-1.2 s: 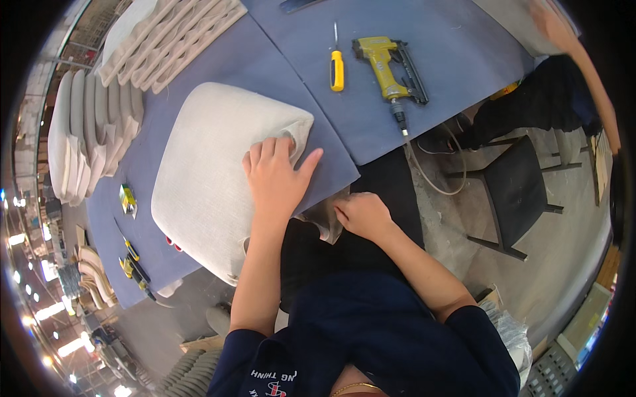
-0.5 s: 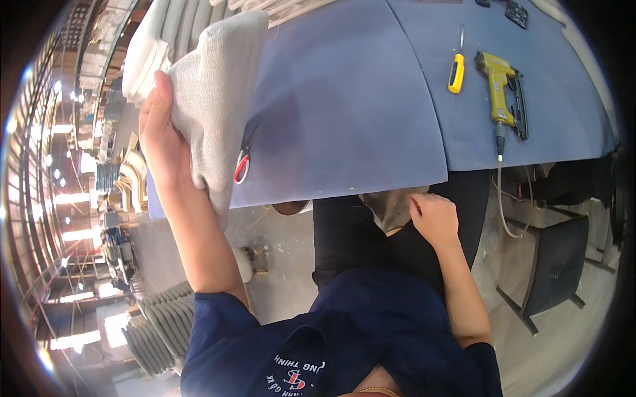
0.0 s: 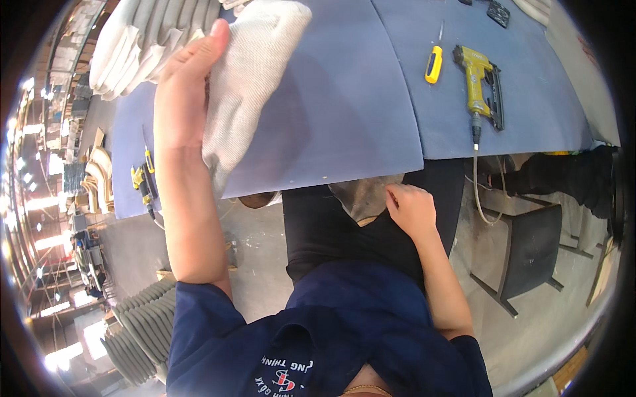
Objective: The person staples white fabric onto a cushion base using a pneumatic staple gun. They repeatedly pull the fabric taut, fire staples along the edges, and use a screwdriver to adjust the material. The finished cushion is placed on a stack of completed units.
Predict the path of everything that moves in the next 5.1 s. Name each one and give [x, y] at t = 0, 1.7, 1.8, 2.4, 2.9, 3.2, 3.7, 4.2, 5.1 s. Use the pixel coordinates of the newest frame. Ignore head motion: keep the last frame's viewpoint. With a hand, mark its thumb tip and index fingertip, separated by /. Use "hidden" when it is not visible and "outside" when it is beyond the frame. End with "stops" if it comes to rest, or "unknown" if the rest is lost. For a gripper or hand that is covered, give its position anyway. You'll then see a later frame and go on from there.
white fabric-covered seat cushion: [248, 84] [190, 103] [198, 104] [270, 119] [281, 134] [280, 129] [275, 134] [283, 132] [280, 129]
yellow pneumatic staple gun: [480, 83] [480, 83] [480, 83] [480, 83] [480, 83] [476, 73] [500, 105] [406, 179] [398, 176]
left hand: [214, 27]/[243, 43] [128, 53]/[162, 39] [140, 51]/[173, 41] [228, 60]/[250, 61] [377, 137]/[349, 144] [377, 132]/[351, 142] [377, 130]/[354, 141] [377, 132]/[357, 141] [379, 133]/[360, 140]
right hand: [389, 194]/[391, 193] [390, 193]/[392, 191] [389, 192]/[391, 190] [390, 193]/[392, 190] [437, 160]/[433, 157] [464, 100]/[477, 76] [483, 93]/[498, 95] [397, 205]/[403, 179] [395, 200]/[399, 178]

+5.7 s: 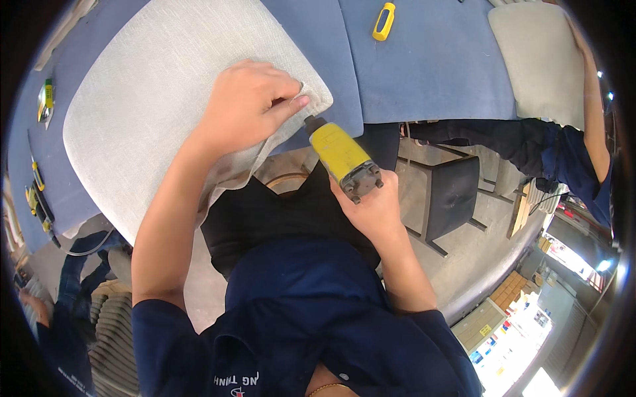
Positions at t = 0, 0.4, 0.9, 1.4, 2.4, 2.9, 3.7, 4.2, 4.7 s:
yellow pneumatic staple gun: [343, 157] [338, 155] [342, 161] [333, 152] [322, 158] [319, 170] [313, 173] [319, 163] [376, 172]
left hand: [304, 100]/[272, 105] [304, 101]/[275, 107] [293, 116]/[262, 119] [296, 111]/[268, 119] [290, 117]/[269, 124] [282, 117]/[261, 124] [275, 123]/[256, 129] [259, 118]/[247, 122] [105, 212]/[81, 202]
right hand: [331, 183]/[337, 155] [326, 182]/[331, 153] [326, 185]/[334, 161] [325, 179]/[328, 155] [317, 184]/[319, 155] [316, 190]/[322, 171] [309, 192]/[315, 173] [307, 185]/[312, 164] [353, 184]/[353, 172]

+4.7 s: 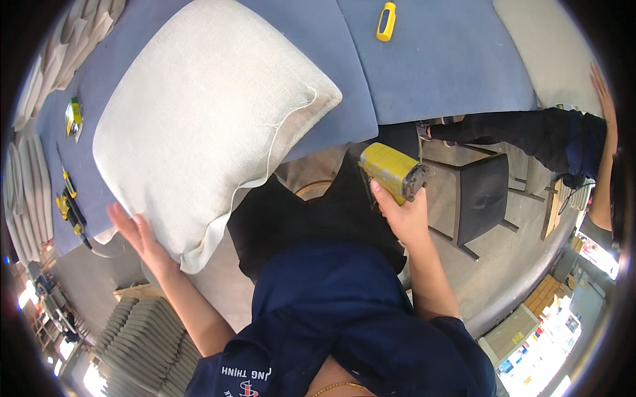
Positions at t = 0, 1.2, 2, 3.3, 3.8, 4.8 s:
white fabric-covered seat cushion: [207, 119] [206, 91] stops
yellow pneumatic staple gun: [391, 171] [374, 149] [347, 142] [345, 145] [338, 143] [331, 148]
left hand: [136, 214]/[113, 206] [305, 106]/[290, 109] [300, 99]/[290, 104] [294, 111]/[283, 115] [292, 111]/[284, 115] [292, 110]/[279, 119]
right hand: [371, 185]/[372, 173] [359, 164]/[365, 165] [336, 168]/[340, 140] [332, 169]/[337, 150] [330, 164]/[333, 147] [325, 171]/[326, 151]

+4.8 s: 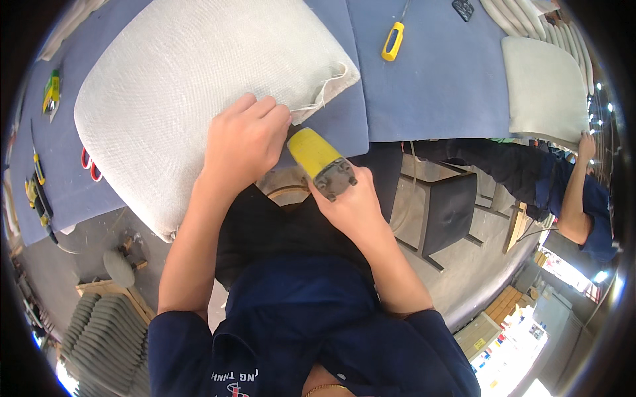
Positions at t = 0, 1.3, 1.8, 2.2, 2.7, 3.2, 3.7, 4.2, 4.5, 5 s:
white fabric-covered seat cushion: [201, 87] [195, 95] [196, 100] stops
yellow pneumatic staple gun: [320, 162] [324, 176] [313, 180] [317, 173] [319, 178] [308, 184] [311, 181] [298, 183] [301, 182] [293, 187]
left hand: [288, 120]/[274, 128] [273, 139]/[265, 136] [269, 135]/[261, 140] [249, 121]/[245, 124] [263, 140]/[255, 140] [265, 140]/[254, 144] [257, 142]/[253, 139] stops
right hand: [311, 184]/[315, 165] [309, 198]/[314, 178] [301, 199]/[303, 177] [302, 196]/[310, 181] [299, 204]/[308, 183] [294, 210]/[297, 179] [294, 207]/[298, 183] [289, 209]/[290, 184] [286, 209]/[290, 184] [283, 211]/[286, 183]

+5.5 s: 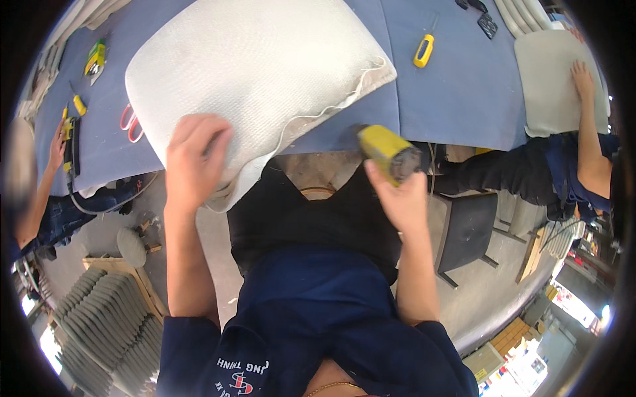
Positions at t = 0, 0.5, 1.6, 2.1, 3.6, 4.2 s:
white fabric-covered seat cushion: [248, 77] [251, 79] [259, 61] [259, 58] stops
yellow pneumatic staple gun: [388, 154] [426, 138] [375, 152] [378, 151] [355, 147] [354, 154]
left hand: [224, 133]/[224, 127] [170, 143]/[165, 122] [298, 133]/[294, 121] [320, 110]/[310, 106] [325, 108]/[313, 107] [314, 114]/[301, 115]
right hand: [368, 163]/[372, 155] [420, 131]/[419, 143] [368, 176]/[377, 146] [367, 168]/[377, 145] [343, 166]/[347, 148] [339, 172]/[345, 153]

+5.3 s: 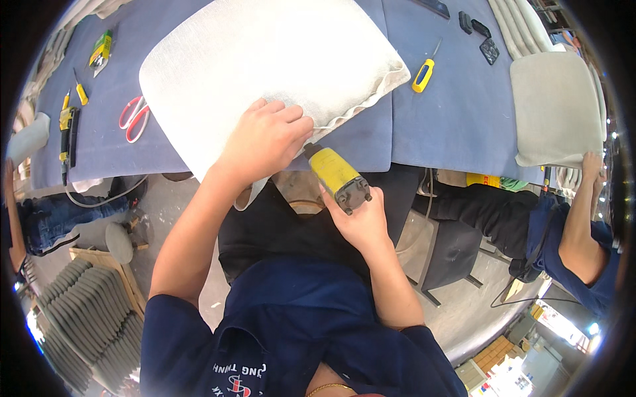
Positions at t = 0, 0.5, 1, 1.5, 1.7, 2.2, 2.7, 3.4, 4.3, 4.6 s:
yellow pneumatic staple gun: [338, 178] [333, 179] [334, 183] [330, 181] [333, 184] [324, 186] [325, 189] [319, 193] [357, 179] [376, 174]
left hand: [306, 135]/[294, 134] [308, 138]/[297, 138] [299, 141]/[290, 137] [297, 144]/[289, 139] [293, 146]/[284, 142] [293, 148]/[283, 144] [285, 145]/[278, 142] [287, 146]/[279, 142] [216, 135]/[210, 127] [214, 134]/[206, 124]
right hand: [325, 197]/[330, 177] [322, 198]/[325, 180] [320, 202]/[324, 181] [317, 201]/[322, 180] [317, 203]/[323, 182] [310, 204]/[314, 185] [308, 209]/[313, 186] [303, 216]/[308, 192] [338, 190]/[341, 180] [360, 181]/[363, 174]

